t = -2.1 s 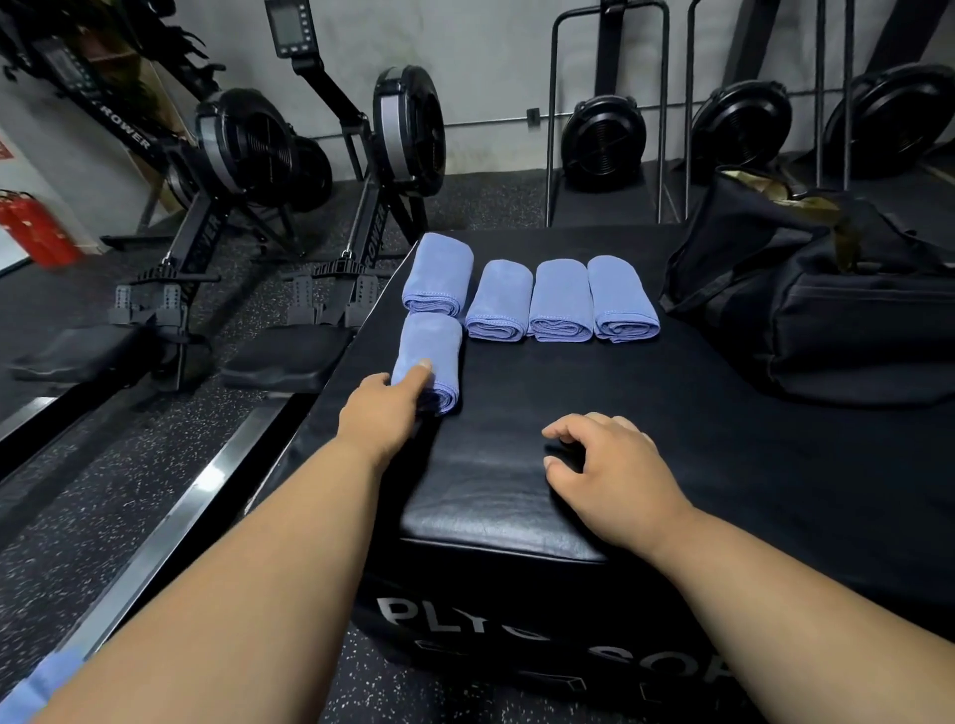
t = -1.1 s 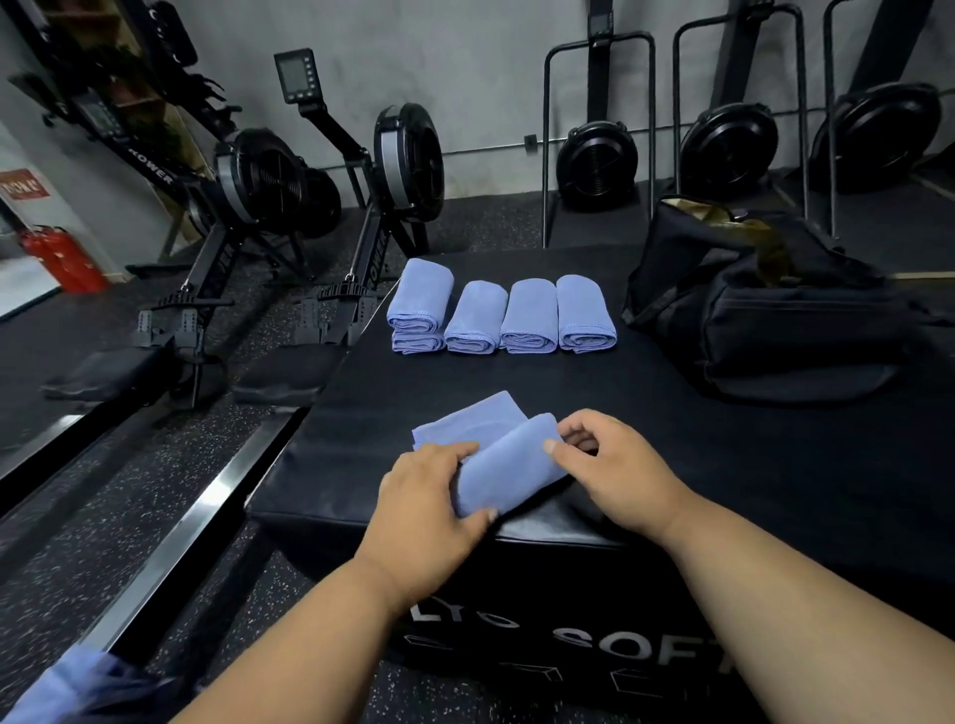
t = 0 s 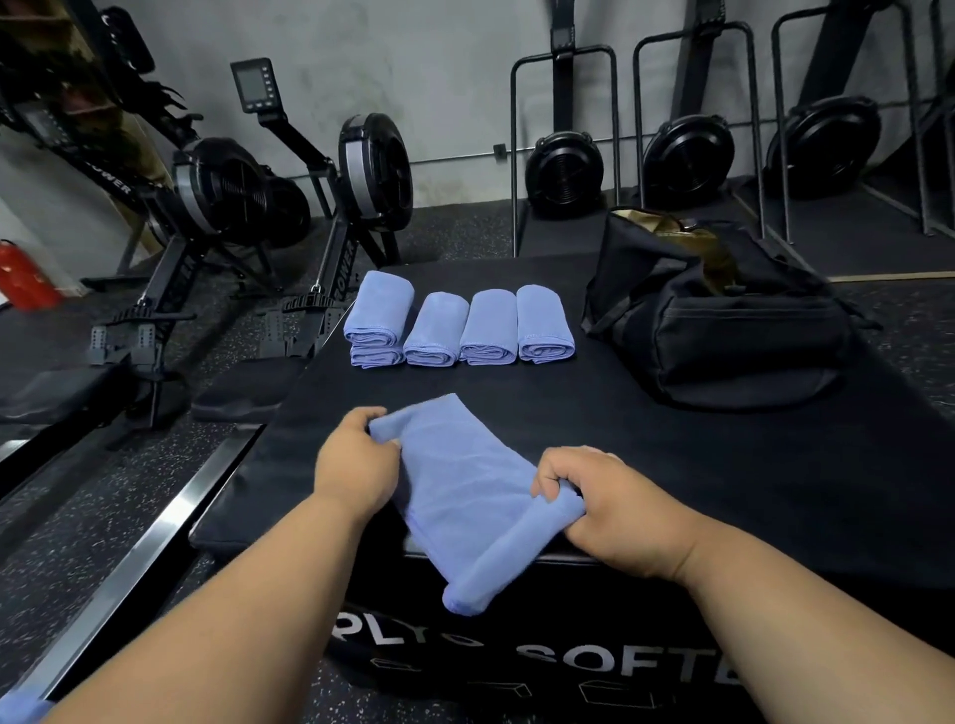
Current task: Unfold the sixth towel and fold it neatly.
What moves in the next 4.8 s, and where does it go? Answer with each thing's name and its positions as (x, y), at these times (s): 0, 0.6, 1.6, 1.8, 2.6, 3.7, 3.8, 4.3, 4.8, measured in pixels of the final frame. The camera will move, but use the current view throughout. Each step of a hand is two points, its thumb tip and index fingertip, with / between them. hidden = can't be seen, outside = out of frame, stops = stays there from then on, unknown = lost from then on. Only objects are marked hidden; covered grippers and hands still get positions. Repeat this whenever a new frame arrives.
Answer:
blue towel: (470, 500) (462, 457) (466, 471) (466, 468) (465, 468) (456, 457) stops
left hand: (391, 444)/(382, 415) (454, 504)/(444, 501) (450, 556)/(438, 580) (446, 549)/(430, 572) (454, 560)/(464, 550) (415, 478)/(392, 522) (416, 473)/(396, 519) (421, 480)/(393, 528) (430, 555)/(429, 502)
right hand: (576, 513)/(552, 503) (518, 512)/(512, 486) (533, 508)/(561, 533) (526, 509)/(568, 531) (541, 550)/(522, 526) (509, 457)/(541, 483) (509, 456)/(541, 480) (508, 461)/(542, 495) (501, 497)/(496, 473)

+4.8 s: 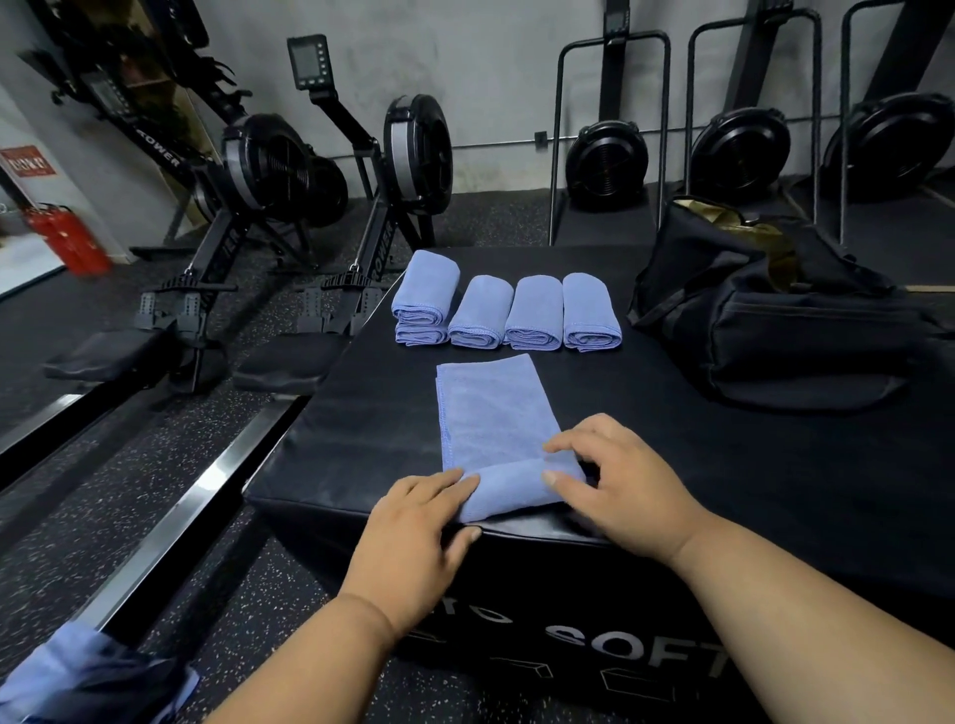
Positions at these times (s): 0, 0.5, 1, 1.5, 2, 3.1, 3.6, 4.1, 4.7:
blue towel: (501, 440) (503, 441) (507, 459) (504, 447) (505, 449) (497, 456) (497, 469) (483, 464) (488, 464)
left hand: (475, 528)/(474, 478) (483, 509)/(463, 453) (492, 566)/(474, 552) (477, 490)/(467, 477) (478, 561)/(486, 495) (454, 467)/(441, 436) (454, 499)/(462, 484) (437, 434)/(417, 423) (450, 448)/(425, 472)
right hand: (550, 477)/(544, 454) (564, 505)/(557, 439) (576, 555)/(586, 525) (561, 481)/(608, 494) (568, 517)/(542, 467) (545, 464)/(542, 426) (541, 529)/(522, 463) (510, 426)/(542, 449) (519, 431)/(525, 410)

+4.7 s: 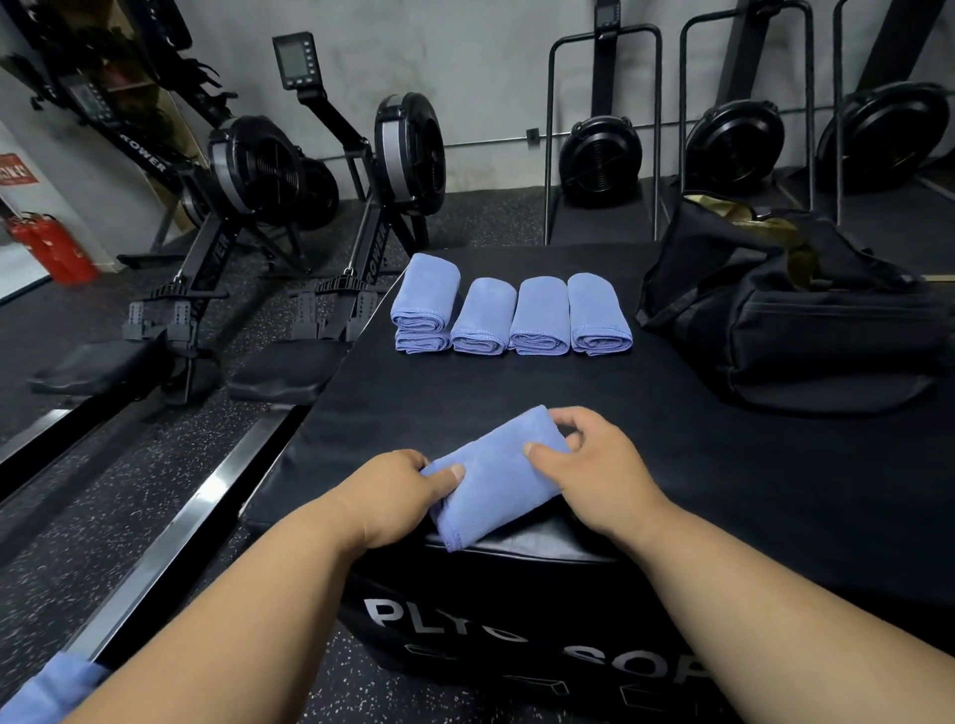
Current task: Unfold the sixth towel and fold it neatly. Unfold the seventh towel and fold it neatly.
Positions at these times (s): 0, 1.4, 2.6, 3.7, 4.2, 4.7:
blue towel: (497, 476) (394, 379) stops
left hand: (460, 465)/(433, 491) (326, 451)/(321, 420) outside outside outside outside/(376, 453)
right hand: (532, 446)/(538, 423) (481, 491)/(476, 464) outside outside (49, 718)/(91, 567) (559, 602)/(523, 543)

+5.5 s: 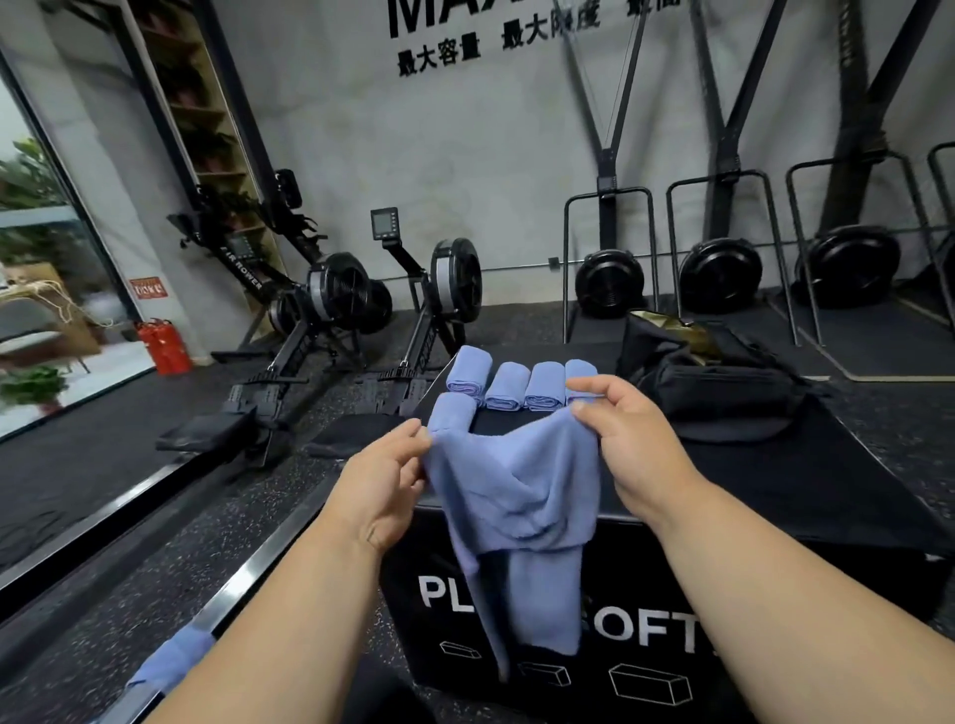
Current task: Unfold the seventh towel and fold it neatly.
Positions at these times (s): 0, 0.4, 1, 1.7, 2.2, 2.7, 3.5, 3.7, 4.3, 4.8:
blue towel: (519, 515) (532, 497) (559, 442) (575, 483) (578, 463) (576, 480) (576, 488) (577, 494) (574, 499) (564, 426)
left hand: (437, 439)/(435, 426) (402, 404)/(387, 363) (472, 322)/(460, 292) (517, 443)/(506, 442) (499, 404)/(503, 410) (506, 537)/(507, 533) (495, 525)/(499, 538) (500, 544)/(500, 554) (512, 558)/(508, 560) (499, 394)/(489, 395)
right hand: (574, 408)/(563, 388) (622, 367)/(610, 352) (627, 349)/(613, 322) (636, 453)/(633, 430) (659, 404)/(647, 380) (674, 525)/(666, 501) (663, 552)/(683, 570) (657, 561)/(673, 573) (633, 555)/(646, 564) (621, 401)/(621, 408)

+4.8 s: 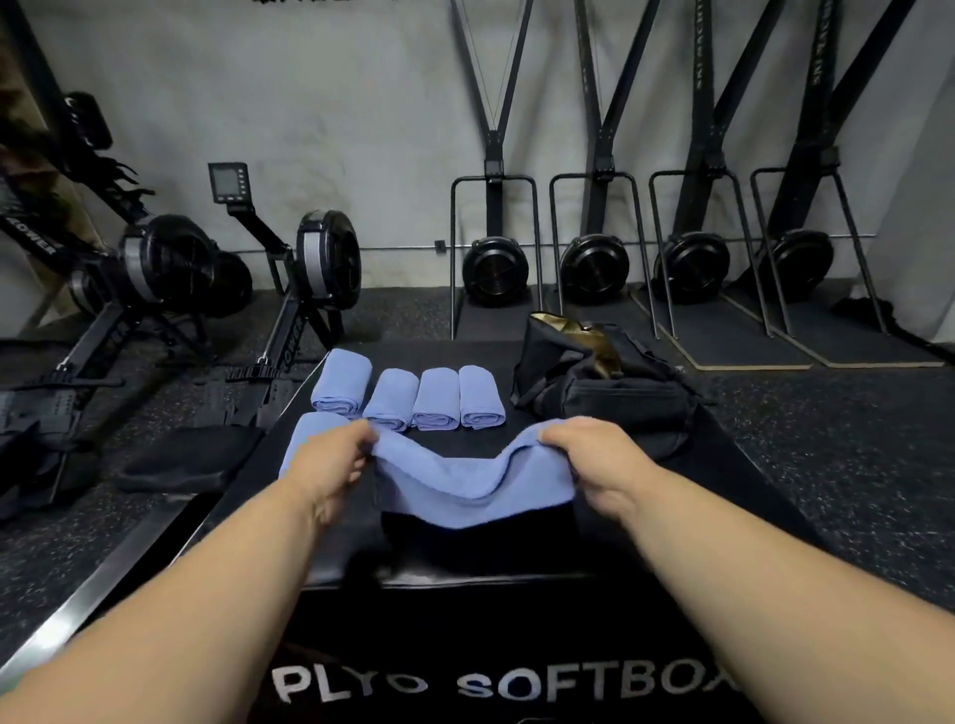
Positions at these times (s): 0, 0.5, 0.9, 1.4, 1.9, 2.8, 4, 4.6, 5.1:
blue towel: (467, 478) (445, 295) (456, 467) (452, 470) (454, 472) (455, 473) (444, 629) (429, 668) (424, 708)
left hand: (378, 437)/(364, 440) (355, 269)/(353, 269) (347, 506)/(349, 501) (360, 540)/(350, 549) (355, 535)/(346, 520) (361, 538)/(357, 556) (428, 555)/(413, 533) (420, 598)/(400, 557) (422, 605)/(391, 566)
right hand: (536, 441)/(536, 449) (531, 261)/(525, 263) (546, 501)/(563, 501) (554, 528)/(567, 526) (566, 521)/(580, 525) (556, 527)/(567, 533) (460, 541)/(448, 518) (446, 581)/(441, 573) (416, 579)/(437, 588)

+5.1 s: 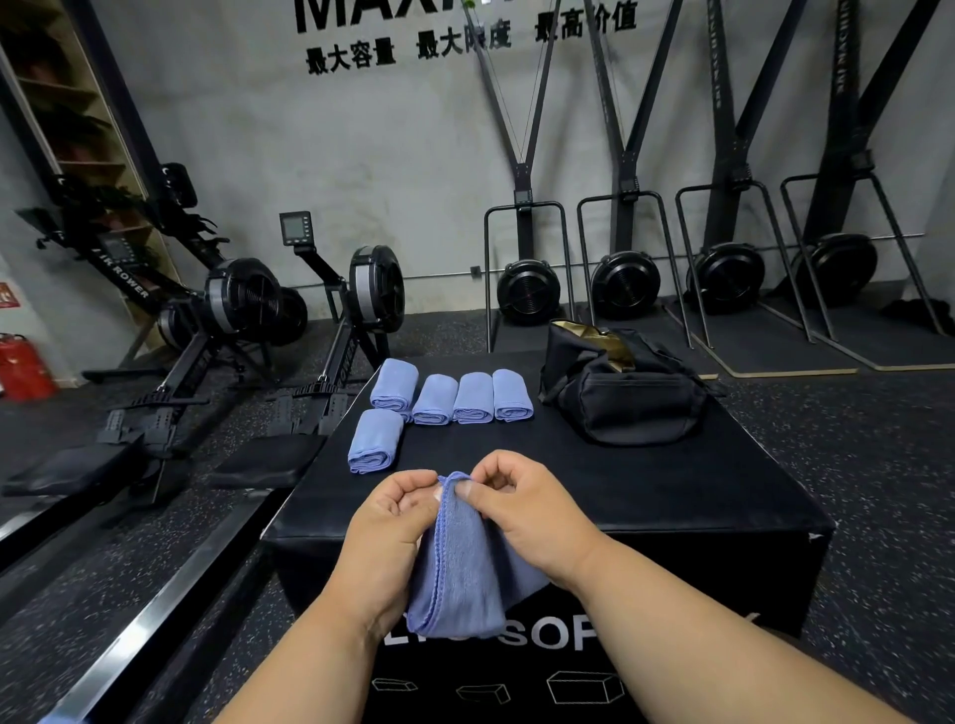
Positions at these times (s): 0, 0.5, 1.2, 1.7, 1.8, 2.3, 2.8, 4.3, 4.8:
blue towel: (466, 564) (466, 575) (397, 549) (441, 491) (466, 485) (500, 459) (493, 477) (483, 476) (484, 459)
left hand: (462, 497)/(441, 480) (457, 496)/(438, 479) (386, 436)/(408, 408) (359, 404)/(371, 376) (375, 415)/(386, 392) (410, 442)/(408, 427) (429, 501)/(397, 468) (441, 542)/(449, 496) (442, 490)/(428, 505)
right hand: (458, 484)/(472, 491) (449, 493)/(466, 501) (445, 571)/(440, 556) (542, 516)/(550, 516) (577, 500)/(580, 499) (581, 413)/(575, 390) (566, 472)/(581, 460) (488, 544)/(484, 509) (505, 506)/(507, 526)

